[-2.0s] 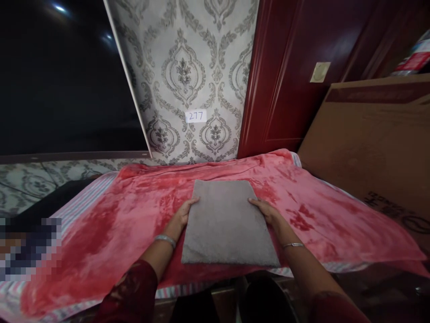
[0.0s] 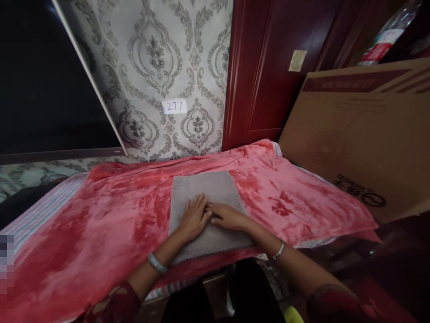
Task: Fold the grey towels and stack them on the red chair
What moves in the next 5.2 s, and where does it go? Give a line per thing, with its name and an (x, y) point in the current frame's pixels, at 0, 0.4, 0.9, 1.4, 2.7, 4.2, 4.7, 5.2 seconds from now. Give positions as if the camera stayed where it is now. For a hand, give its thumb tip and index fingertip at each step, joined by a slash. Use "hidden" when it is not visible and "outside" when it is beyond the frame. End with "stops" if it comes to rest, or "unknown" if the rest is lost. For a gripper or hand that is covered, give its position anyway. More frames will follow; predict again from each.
folded grey towel: (207, 212) (207, 212) (207, 212) (207, 212) (207, 213) (203, 215) (223, 214) outside
left hand: (209, 211)/(208, 196) (206, 199)/(207, 188) (184, 184)/(181, 178) (208, 223)/(204, 203) (171, 219)/(168, 210) unknown
right hand: (209, 219)/(202, 209) (208, 207)/(207, 194) (209, 206)/(207, 193) (210, 206)/(208, 193) (244, 216)/(244, 199) (233, 196)/(230, 197) (260, 217)/(252, 202) unknown

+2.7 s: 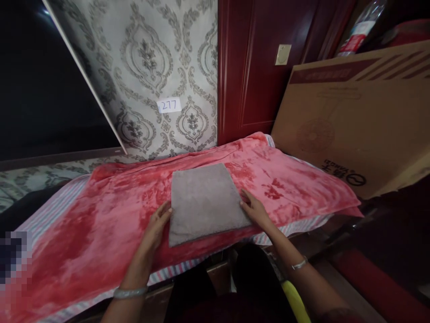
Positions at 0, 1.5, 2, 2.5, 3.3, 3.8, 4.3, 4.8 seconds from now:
folded grey towel: (205, 202) (201, 204) (218, 199) outside hidden outside hidden hidden
right hand: (240, 203)/(239, 188) (227, 185)/(226, 186) (250, 198)/(244, 187) unknown

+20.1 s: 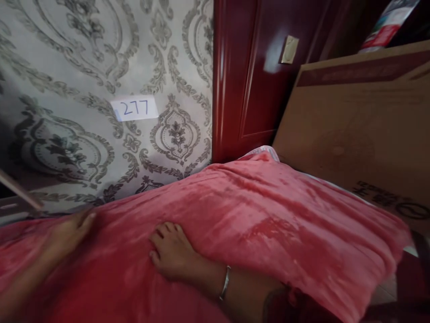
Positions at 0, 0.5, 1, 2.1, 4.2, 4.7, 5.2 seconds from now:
pink fleece blanket: (185, 242) (185, 242) (185, 242) (205, 282) (183, 262) (181, 252) (175, 261)
right hand: (147, 255)/(149, 244) (156, 252)/(152, 242) (317, 252)/(305, 237) outside (403, 234)/(409, 229) (410, 222)/(413, 224) (389, 218)/(386, 209)

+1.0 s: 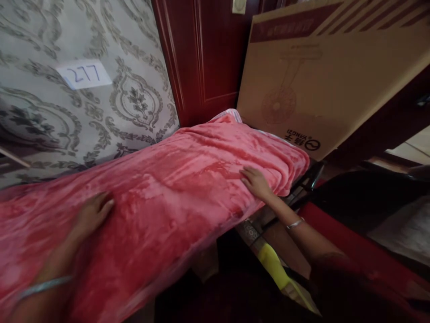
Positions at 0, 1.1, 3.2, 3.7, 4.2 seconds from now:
pink fleece blanket: (155, 202) (172, 205) (160, 202) (158, 196) (152, 200)
left hand: (111, 201)/(111, 195) outside unknown
right hand: (242, 178)/(239, 172) (235, 222)/(232, 215) (296, 161)/(302, 158) (304, 153)/(306, 155) (289, 152)/(292, 147)

